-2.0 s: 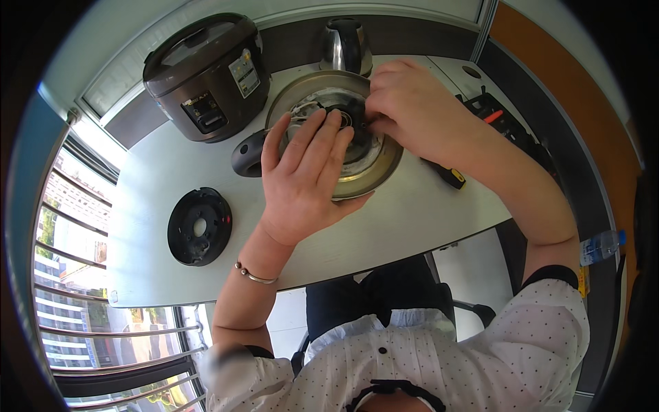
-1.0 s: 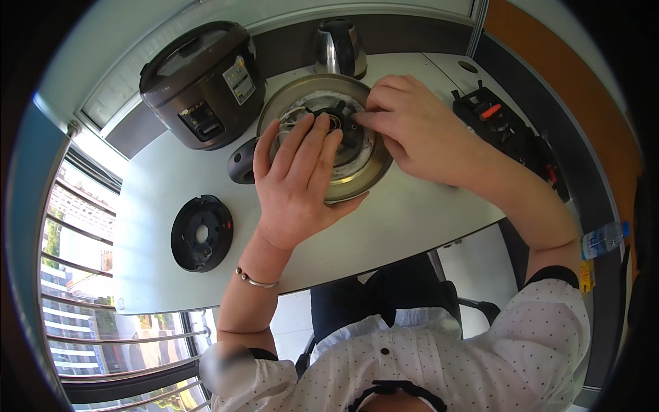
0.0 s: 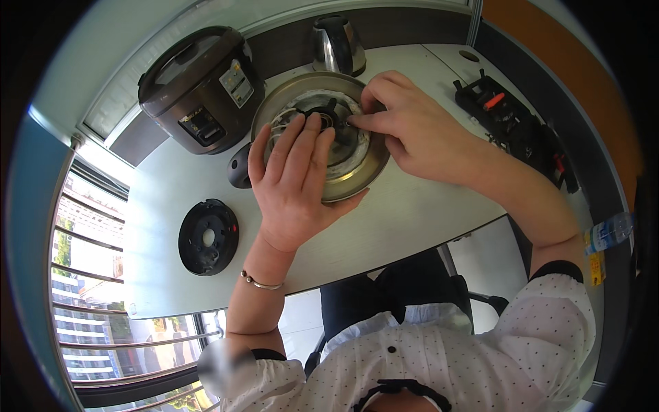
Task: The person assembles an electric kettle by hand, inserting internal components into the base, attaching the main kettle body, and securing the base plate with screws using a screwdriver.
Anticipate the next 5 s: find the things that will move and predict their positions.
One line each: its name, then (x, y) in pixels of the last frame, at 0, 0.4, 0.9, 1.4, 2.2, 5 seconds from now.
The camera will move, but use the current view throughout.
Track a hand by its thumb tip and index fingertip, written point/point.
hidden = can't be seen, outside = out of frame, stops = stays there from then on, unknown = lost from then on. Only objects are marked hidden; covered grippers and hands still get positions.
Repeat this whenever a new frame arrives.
right hand: (385, 132)/(363, 125) (388, 134)/(366, 127) (390, 136)/(368, 129) (390, 137)/(371, 129) (389, 136)/(367, 126) (388, 145)/(367, 128)

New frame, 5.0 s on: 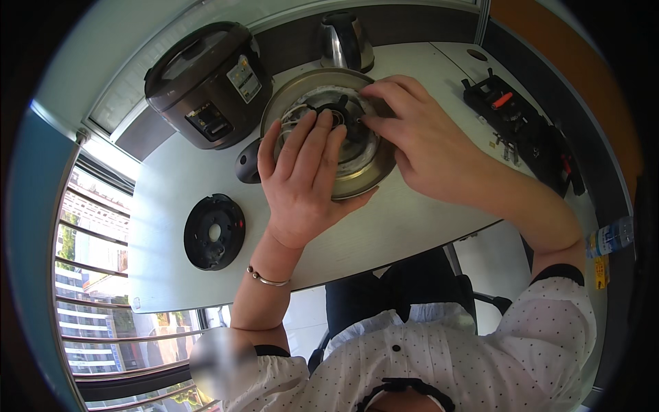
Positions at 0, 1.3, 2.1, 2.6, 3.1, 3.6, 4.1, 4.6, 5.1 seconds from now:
steel electric kettle body with black handle and wired underside: hidden (330, 132) (333, 133) (333, 134) (332, 133) (332, 132) (334, 131) (330, 128) (345, 124)
right hand: (396, 142)/(375, 125) (391, 134)/(373, 124) (376, 122)/(372, 115) (372, 121)/(375, 122) (376, 122)/(373, 117) (383, 129)/(375, 116) (378, 135)/(378, 96) (375, 127)/(370, 95) (391, 122)/(384, 94)

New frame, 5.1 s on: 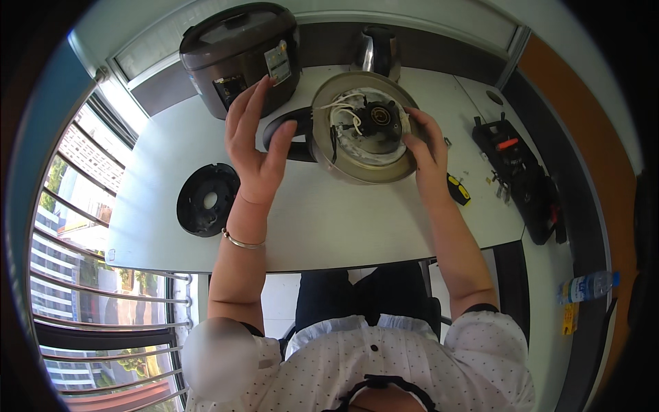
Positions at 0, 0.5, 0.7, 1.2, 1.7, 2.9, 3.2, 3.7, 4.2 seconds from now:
steel electric kettle body with black handle and wired underside: (364, 128) (370, 133) (371, 134) (367, 139) (354, 141) (329, 154) (339, 154) (359, 143) (365, 133)
left hand: (300, 122)/(271, 82) (325, 142)/(304, 123) (328, 144)/(303, 127) (323, 146)/(291, 134) (276, 123)/(275, 130) (237, 124)/(261, 134) (233, 119)/(261, 127) (271, 80)/(289, 90) (311, 131)/(312, 121)
right hand: (405, 136)/(405, 111) (409, 142)/(408, 113) (409, 142)/(408, 113) (399, 145)/(404, 118) (394, 155)/(406, 123) (388, 152)/(406, 114) (391, 138)/(385, 117) (411, 126)/(401, 122) (421, 118)/(406, 123)

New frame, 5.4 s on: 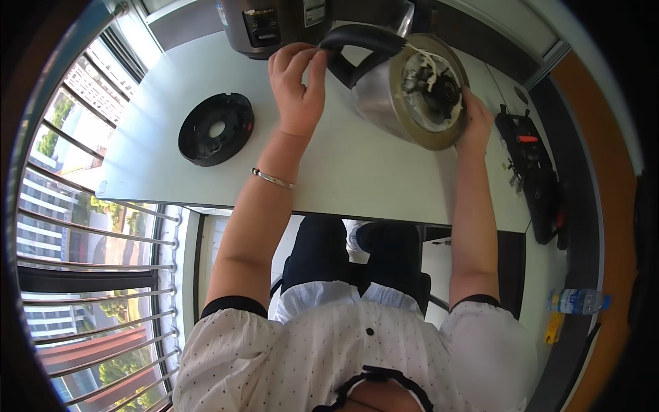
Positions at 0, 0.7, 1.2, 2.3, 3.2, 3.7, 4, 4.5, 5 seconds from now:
steel electric kettle body with black handle and wired underside: (410, 90) (408, 96) hidden (398, 102) (387, 113) (386, 114) (384, 116) (378, 118) (379, 115)
left hand: (323, 58)/(323, 56) (340, 69)/(334, 54) outside (354, 146)/(348, 134) (353, 166)/(350, 145) (361, 151)/(353, 142) (344, 141)/(344, 140) (329, 138)/(317, 128) (326, 130)/(317, 112)
right hand: (464, 92)/(455, 87) (466, 95)/(458, 90) (443, 80)/(432, 81) (448, 102)/(440, 104) (443, 105)/(438, 111) (442, 105)/(437, 108) (441, 107)/(437, 107) (435, 108)/(434, 97) (434, 105)/(431, 94)

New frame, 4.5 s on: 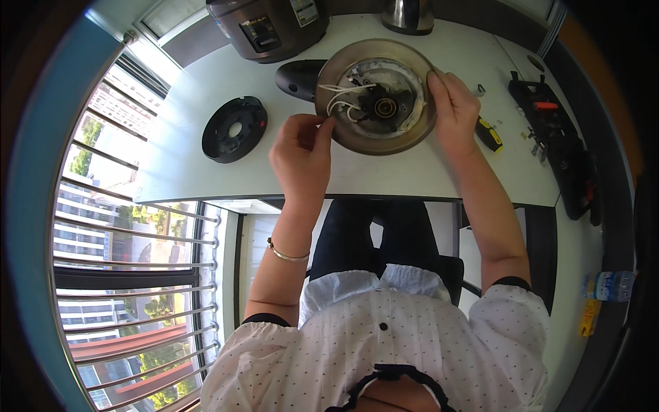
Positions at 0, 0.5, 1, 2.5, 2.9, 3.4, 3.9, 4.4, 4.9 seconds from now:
steel electric kettle body with black handle and wired underside: (376, 97) (376, 94) (380, 77) (377, 66) (386, 65) (388, 64) stops
round black plastic kettle base cover: (235, 130) (235, 130) (235, 130) (235, 130) (235, 130) (235, 130) (235, 130) (246, 135) (312, 143)
left hand: (329, 121)/(317, 114) (329, 116)/(319, 101) (320, 82)/(323, 99) (325, 76)/(315, 71) (338, 74)/(309, 65) (314, 87)/(287, 75) (230, 172)/(230, 149) (248, 170)/(245, 158) (322, 187)/(318, 175)
right hand: (430, 78)/(427, 67) (427, 75)/(424, 65) (429, 53)/(421, 66) (429, 45)/(417, 36) (439, 46)/(429, 40) (442, 48)/(430, 44) (444, 48)/(434, 42) stops

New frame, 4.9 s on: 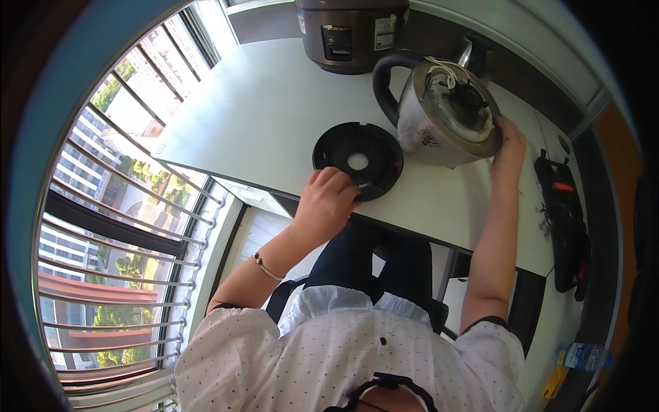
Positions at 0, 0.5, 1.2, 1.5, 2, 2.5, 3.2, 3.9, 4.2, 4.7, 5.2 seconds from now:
steel electric kettle body with black handle and wired underside: (447, 112) (446, 115) (443, 107) (443, 108) (448, 110) (450, 115) (441, 124) (444, 125) (442, 126) (442, 127) (443, 138)
round black plastic kettle base cover: (357, 162) (358, 165) (358, 165) (358, 165) (367, 179) (433, 215) (487, 129) (482, 121) (480, 122) (468, 125) (455, 140)
left hand: (354, 205)/(355, 193) (374, 106)/(372, 60) (400, 73)/(394, 64) (401, 74)/(395, 63) (402, 84)/(395, 70) (407, 98)/(393, 82) (410, 116)/(397, 96) (409, 116)/(397, 98) (410, 116)/(395, 99) (406, 120)/(386, 111) (396, 151)/(373, 126)
right hand: (500, 116)/(492, 110) (494, 115)/(485, 107) (522, 124)/(517, 113) (376, 207)/(379, 178) (370, 225)/(356, 204) (462, 247)/(483, 211) (540, 121)/(522, 111) (530, 110)/(514, 104) (523, 111)/(512, 109) (507, 111)/(508, 105) (491, 123)/(496, 112)

